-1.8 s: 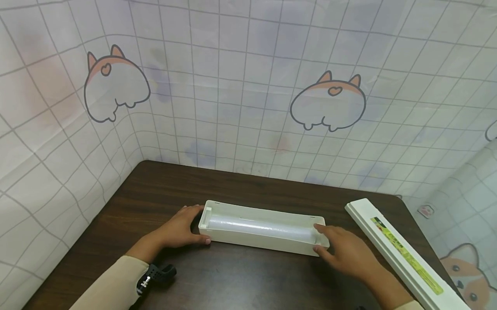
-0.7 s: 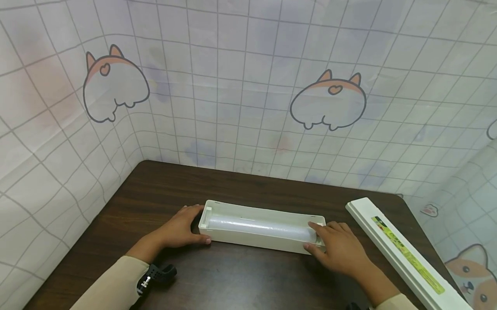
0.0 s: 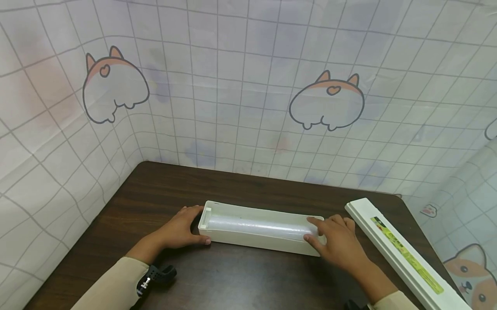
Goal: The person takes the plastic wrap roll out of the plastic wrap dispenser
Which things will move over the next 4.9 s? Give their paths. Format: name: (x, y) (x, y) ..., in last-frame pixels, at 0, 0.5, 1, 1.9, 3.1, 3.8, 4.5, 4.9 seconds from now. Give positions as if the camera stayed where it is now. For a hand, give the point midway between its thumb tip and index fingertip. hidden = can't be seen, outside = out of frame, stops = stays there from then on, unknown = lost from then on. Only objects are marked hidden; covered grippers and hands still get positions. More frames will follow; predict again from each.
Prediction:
plastic wrap roll: (262, 227) (264, 226) (263, 225) (263, 225) (263, 225) (263, 223) (270, 219) (275, 218)
right hand: (303, 225) (303, 225) (302, 226) (287, 223) (276, 223) (279, 221) (285, 220) (289, 220)

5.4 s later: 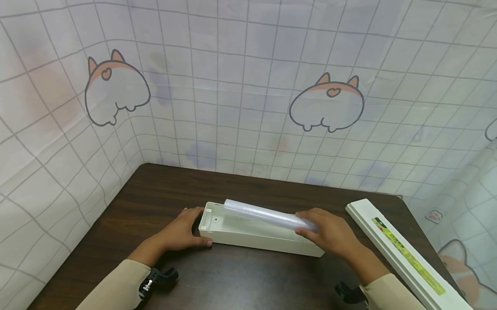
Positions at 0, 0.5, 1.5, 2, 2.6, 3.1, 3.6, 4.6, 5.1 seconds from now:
plastic wrap roll: (280, 218) (283, 218) (292, 216) (297, 215) (301, 216) (307, 217) (314, 217) (324, 218) (331, 219)
right hand: (294, 221) (298, 221) (308, 221) (313, 222) (318, 222) (323, 223) (329, 225) (339, 226) (344, 228)

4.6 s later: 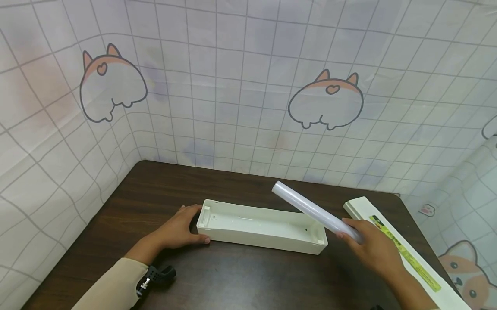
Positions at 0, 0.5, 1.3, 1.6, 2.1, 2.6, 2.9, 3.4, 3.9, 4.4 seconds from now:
plastic wrap roll: (322, 215) (329, 216) (339, 218) (343, 219) (350, 222) (353, 225) (355, 226) (358, 227) (359, 230) (360, 232)
right hand: (337, 224) (343, 225) (351, 229) (355, 231) (362, 234) (366, 238) (367, 238) (369, 240) stops

